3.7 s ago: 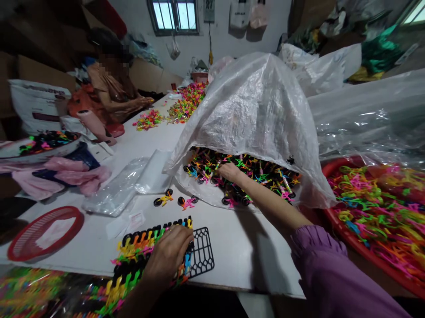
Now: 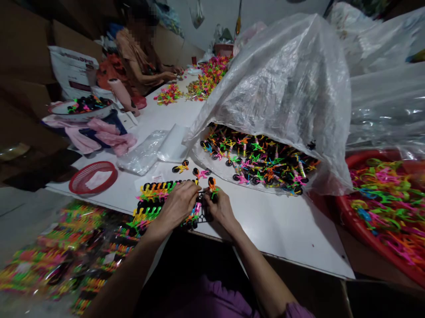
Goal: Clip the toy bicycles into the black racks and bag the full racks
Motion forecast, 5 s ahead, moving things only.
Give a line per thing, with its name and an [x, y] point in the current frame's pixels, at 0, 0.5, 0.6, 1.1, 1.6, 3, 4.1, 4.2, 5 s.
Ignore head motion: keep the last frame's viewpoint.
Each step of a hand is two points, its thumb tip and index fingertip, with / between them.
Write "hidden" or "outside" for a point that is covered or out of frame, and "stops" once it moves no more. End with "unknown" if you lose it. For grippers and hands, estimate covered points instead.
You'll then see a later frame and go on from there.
orange and green toy bicycle: [212, 188] [196, 182] [196, 183] [196, 184] hidden hidden hidden hidden hidden
green toy bicycle: hidden hidden hidden [225, 162] [209, 201] hidden hidden hidden hidden
pink and blue toy bicycle: hidden hidden hidden hidden hidden [222, 196] [204, 182] [204, 181] hidden
left hand: [196, 193]/[200, 192] [199, 191]/[201, 191] [199, 191]/[201, 191] [201, 190]/[201, 191] [201, 205]/[205, 202] [204, 191]/[206, 184] [206, 188]/[208, 191] stops
right hand: [205, 197]/[204, 195] [203, 197]/[198, 195] [202, 196]/[199, 195] [228, 166]/[228, 169] [209, 209]/[207, 209] [220, 198]/[221, 200] [217, 182]/[214, 181] [227, 171]/[225, 168] [234, 197]/[235, 195]

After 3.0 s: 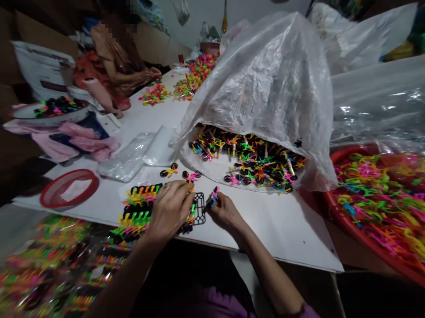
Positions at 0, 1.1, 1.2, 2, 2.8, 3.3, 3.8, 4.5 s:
black plastic rack with rows of toy bicycles: [163, 212] [158, 210] [159, 210] [159, 210] [159, 210] [156, 208] [152, 218] [152, 218]
pink and blue toy bicycle: [213, 198] [192, 185] [192, 184] hidden hidden hidden hidden hidden
green toy bicycle: hidden hidden hidden [217, 183] [217, 200] [194, 205] hidden hidden
orange and pink toy bicycle: hidden hidden hidden hidden hidden hidden [218, 159] [206, 178]
left hand: [192, 196]/[194, 188] [195, 191]/[197, 194] [195, 191]/[197, 194] [196, 190]/[196, 192] [190, 187]/[193, 182] [197, 211]/[201, 205] [194, 193]/[195, 193] [192, 198]/[193, 198]
right hand: [211, 201]/[211, 202] [207, 184]/[205, 183] [218, 172]/[216, 168] [225, 198]/[227, 196] [201, 207]/[201, 208] [199, 213]/[194, 211] [224, 157]/[220, 157] [203, 191]/[206, 191]

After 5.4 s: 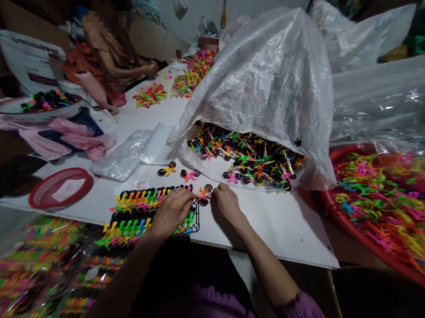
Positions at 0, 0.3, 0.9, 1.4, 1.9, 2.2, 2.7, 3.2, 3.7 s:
black plastic rack with rows of toy bicycles: [153, 219] [153, 219] [150, 217] [152, 212] [152, 212] [152, 212] [158, 213] [160, 216] [204, 197]
orange and pink toy bicycle: [203, 194] [203, 195] [193, 187] [195, 184] hidden hidden hidden hidden hidden
orange, pink and yellow toy bicycle: hidden hidden hidden [222, 155] [224, 167] [216, 187] [202, 213] [202, 217] [232, 229]
left hand: [193, 198]/[197, 201] [198, 199]/[198, 197] [194, 193]/[197, 194] [191, 193]/[197, 192] [195, 191]/[197, 191] [195, 191]/[197, 191] [199, 226]/[201, 216] [205, 232]/[205, 232] [226, 246]/[227, 236]
right hand: [217, 196]/[216, 197] [205, 200]/[204, 200] [198, 200]/[194, 198] [222, 159]/[225, 161] [225, 168]/[221, 172] [211, 201]/[211, 200] [202, 224]/[198, 222] [203, 232]/[200, 229] [227, 238]/[223, 230]

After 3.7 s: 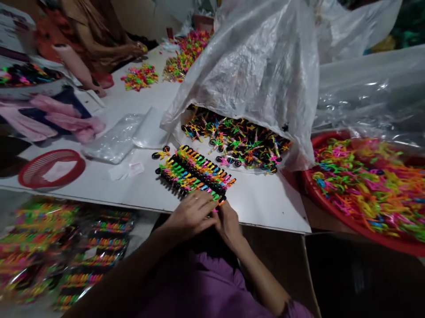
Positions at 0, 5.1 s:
black plastic rack with rows of toy bicycles: [195, 177] [185, 148]
clear plastic packing bag: [126, 134] [163, 116]
right hand: [216, 211]/[213, 204] [178, 118]/[195, 131]

